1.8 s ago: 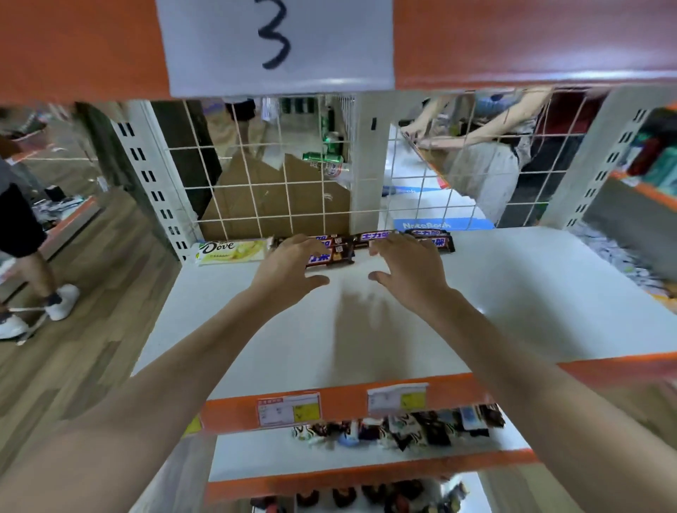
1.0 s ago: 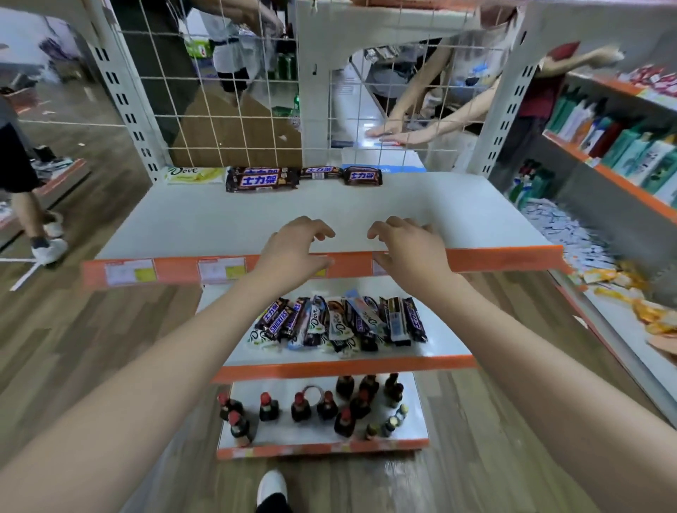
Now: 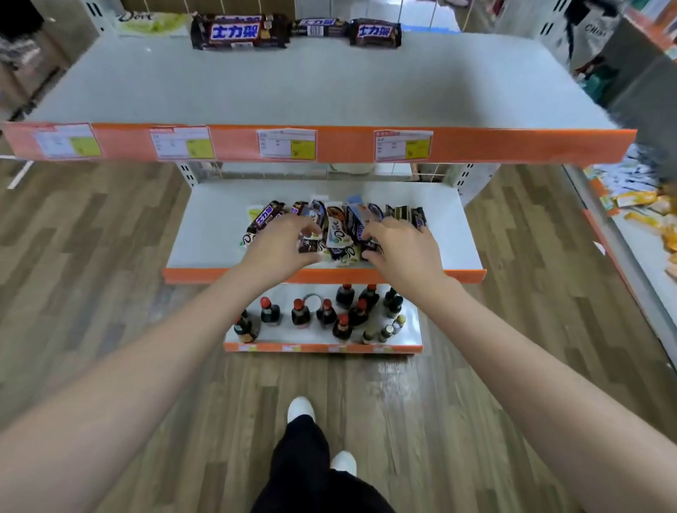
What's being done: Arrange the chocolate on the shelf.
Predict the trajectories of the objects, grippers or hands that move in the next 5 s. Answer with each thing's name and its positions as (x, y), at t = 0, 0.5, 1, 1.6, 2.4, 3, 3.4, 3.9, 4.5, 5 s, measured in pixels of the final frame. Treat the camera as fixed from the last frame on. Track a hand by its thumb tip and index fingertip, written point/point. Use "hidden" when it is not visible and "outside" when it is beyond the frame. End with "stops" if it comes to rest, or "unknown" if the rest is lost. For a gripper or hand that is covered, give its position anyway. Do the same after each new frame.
Dove bar with blue swirl: (316, 218) (316, 218) (316, 218) (314, 215) (311, 220) (305, 221) (297, 225) (289, 228) (268, 211) (250, 150)
white and brown Dove bar with green corner: (337, 227) (337, 227) (337, 227) (332, 226) (327, 236) (321, 239) (329, 246) (343, 243) (344, 224) (335, 154)
left hand: (321, 255)/(319, 232) (309, 264)/(308, 244) (313, 245)/(309, 226) (324, 232)/(307, 215) (316, 234)/(304, 225) (307, 235)/(299, 228) (294, 236)/(289, 223) (288, 241)/(283, 222) (264, 235)/(262, 201) (250, 181)/(244, 139)
right hand: (366, 250)/(367, 234) (359, 255)/(359, 243) (350, 233)/(344, 223) (338, 244)/(335, 231) (329, 251)/(319, 221) (338, 252)/(323, 229) (344, 260)/(337, 236) (353, 261)/(353, 231) (360, 245)/(360, 207) (352, 184)/(355, 134)

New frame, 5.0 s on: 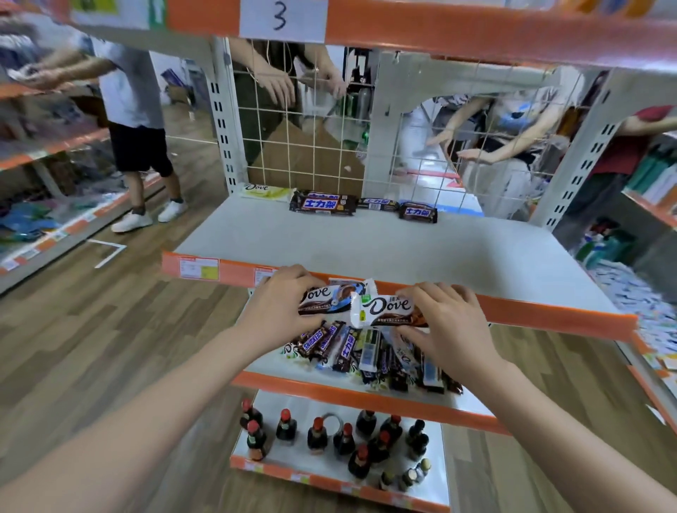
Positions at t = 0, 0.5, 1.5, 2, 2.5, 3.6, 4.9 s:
Dove bar with blue swirl: (329, 298) (303, 257) (257, 197) (265, 187) (266, 189) (247, 179) hidden
white and brown Dove bar with green corner: (388, 309) (365, 263) (300, 215) (294, 209) (288, 208) (259, 195) (268, 196)
left hand: (322, 317)/(322, 285) (298, 272)/(301, 246) (251, 207)/(254, 191) (258, 193)/(261, 180) (258, 196)/(262, 182) (228, 192)/(235, 172) (260, 200)/(266, 179)
right hand: (398, 329)/(403, 296) (374, 283)/(377, 250) (298, 228)/(303, 204) (290, 209)/(296, 190) (288, 207)/(291, 192) (256, 192)/(258, 176) (277, 197)/(286, 179)

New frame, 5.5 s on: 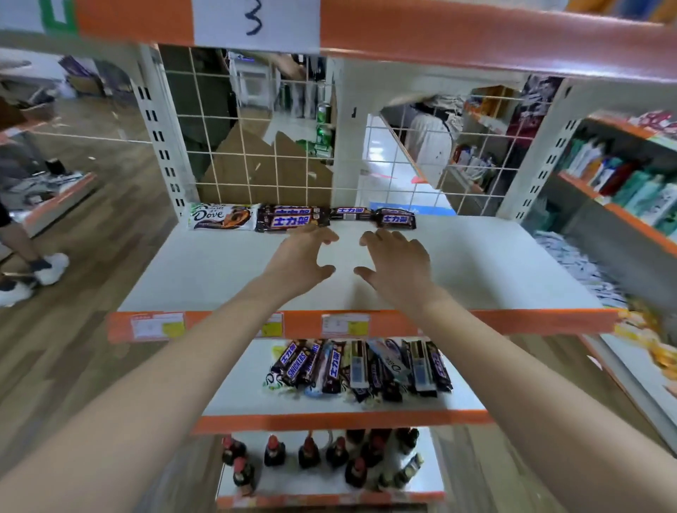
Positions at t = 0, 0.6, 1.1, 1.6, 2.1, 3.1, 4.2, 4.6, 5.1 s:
left hand: (333, 268)/(334, 236) (404, 349)/(409, 314) (385, 427)/(389, 393) (366, 433)/(365, 404) (360, 413)/(355, 390) (342, 387)/(334, 374) (337, 389)/(321, 379) (334, 388)/(320, 380) (328, 390)/(318, 380)
right hand: (353, 264)/(364, 240) (424, 349)/(427, 320) (404, 421)/(406, 396) (380, 431)/(381, 406) (363, 403)/(365, 388) (357, 414)/(367, 393) (345, 412)/(359, 395) (358, 377)/(364, 369) (357, 397)/(340, 376)

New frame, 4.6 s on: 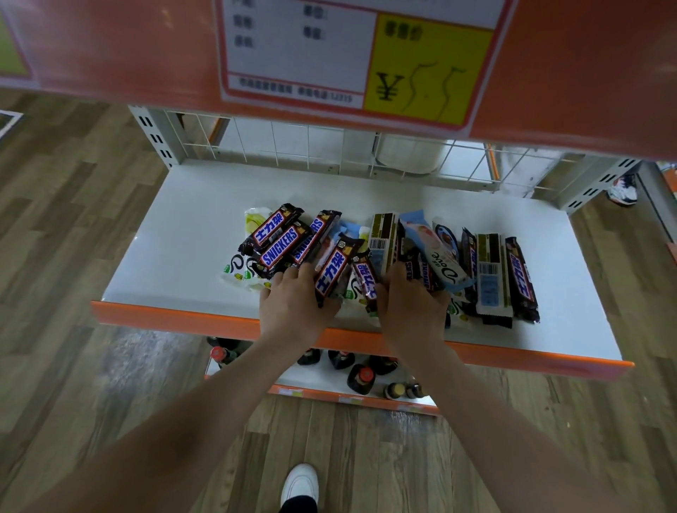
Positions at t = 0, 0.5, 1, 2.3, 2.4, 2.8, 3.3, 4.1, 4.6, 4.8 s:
long Snickers bar: (334, 268) (337, 269) (337, 271) (329, 355) (323, 375) hidden hidden outside outside outside
short Snickers bar: (366, 281) (361, 299) (362, 300) (429, 371) (448, 387) (582, 414) hidden outside outside outside
left hand: (336, 291)/(314, 274) (326, 293)/(311, 274) (333, 290)/(318, 269) (309, 349)/(309, 282) (302, 363)/(302, 285) unknown
right hand: (379, 279)/(391, 267) (372, 308)/(350, 273) (376, 317)/(365, 287) (460, 401)/(451, 357) (467, 423)/(472, 371) (572, 481)/(659, 385) unknown

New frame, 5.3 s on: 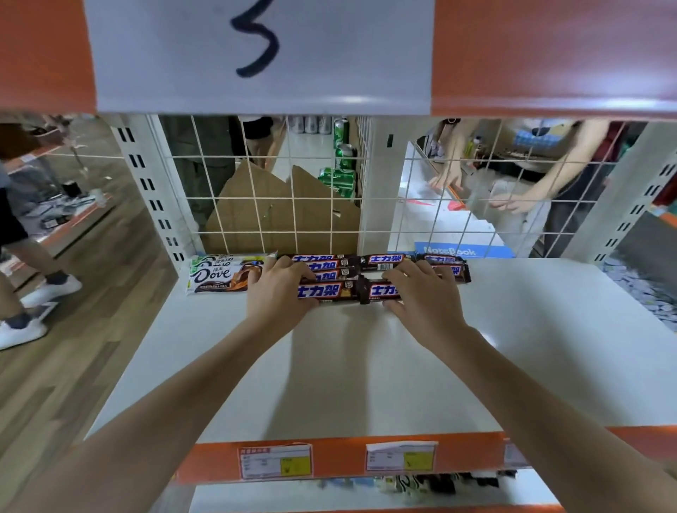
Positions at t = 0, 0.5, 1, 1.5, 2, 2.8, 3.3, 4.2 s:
short Snickers bar: (385, 290) (404, 293) (459, 285) (454, 277) (445, 278) (450, 278) stops
left hand: (317, 295)/(312, 271) (330, 292)/(323, 263) (407, 288)/(400, 260) (443, 285)/(431, 258) (432, 289)/(423, 265) (438, 284)/(425, 257) (458, 308)/(444, 279) outside/(528, 496)
right hand: (390, 316)/(394, 288) (397, 298)/(401, 270) (454, 289)/(457, 264) (453, 279)/(455, 258) (443, 279)/(444, 258) (465, 279)/(464, 256) (483, 302)/(485, 275) outside/(545, 487)

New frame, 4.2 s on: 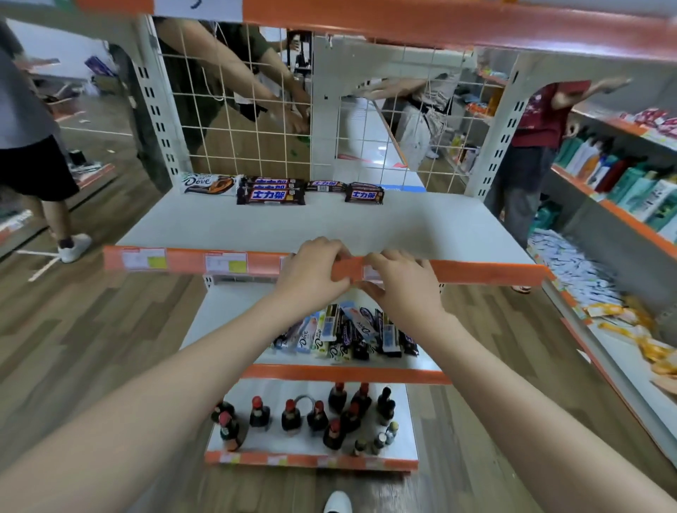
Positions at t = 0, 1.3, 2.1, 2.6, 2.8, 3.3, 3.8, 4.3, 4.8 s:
Dove bar with blue swirl and barcode back: (331, 323) (331, 323) (331, 323) (327, 322) (326, 320) (316, 325) (318, 324) (328, 320) (336, 317)
left hand: (351, 276)/(351, 257) (329, 371)/(326, 356) (334, 342)/(317, 333) (321, 350)/(310, 337) (320, 351)/(311, 339) (320, 355)/(309, 339) (322, 355)/(311, 337) (318, 357)/(305, 340) (317, 341)/(309, 330)
right hand: (360, 277)/(363, 257) (346, 373)/(344, 352) (331, 339)/(327, 320) (342, 344)/(332, 339) (329, 350)/(321, 343) (326, 360)/(317, 346) (329, 338)/(309, 322) (335, 337)/(320, 326) (335, 335)/(321, 318)

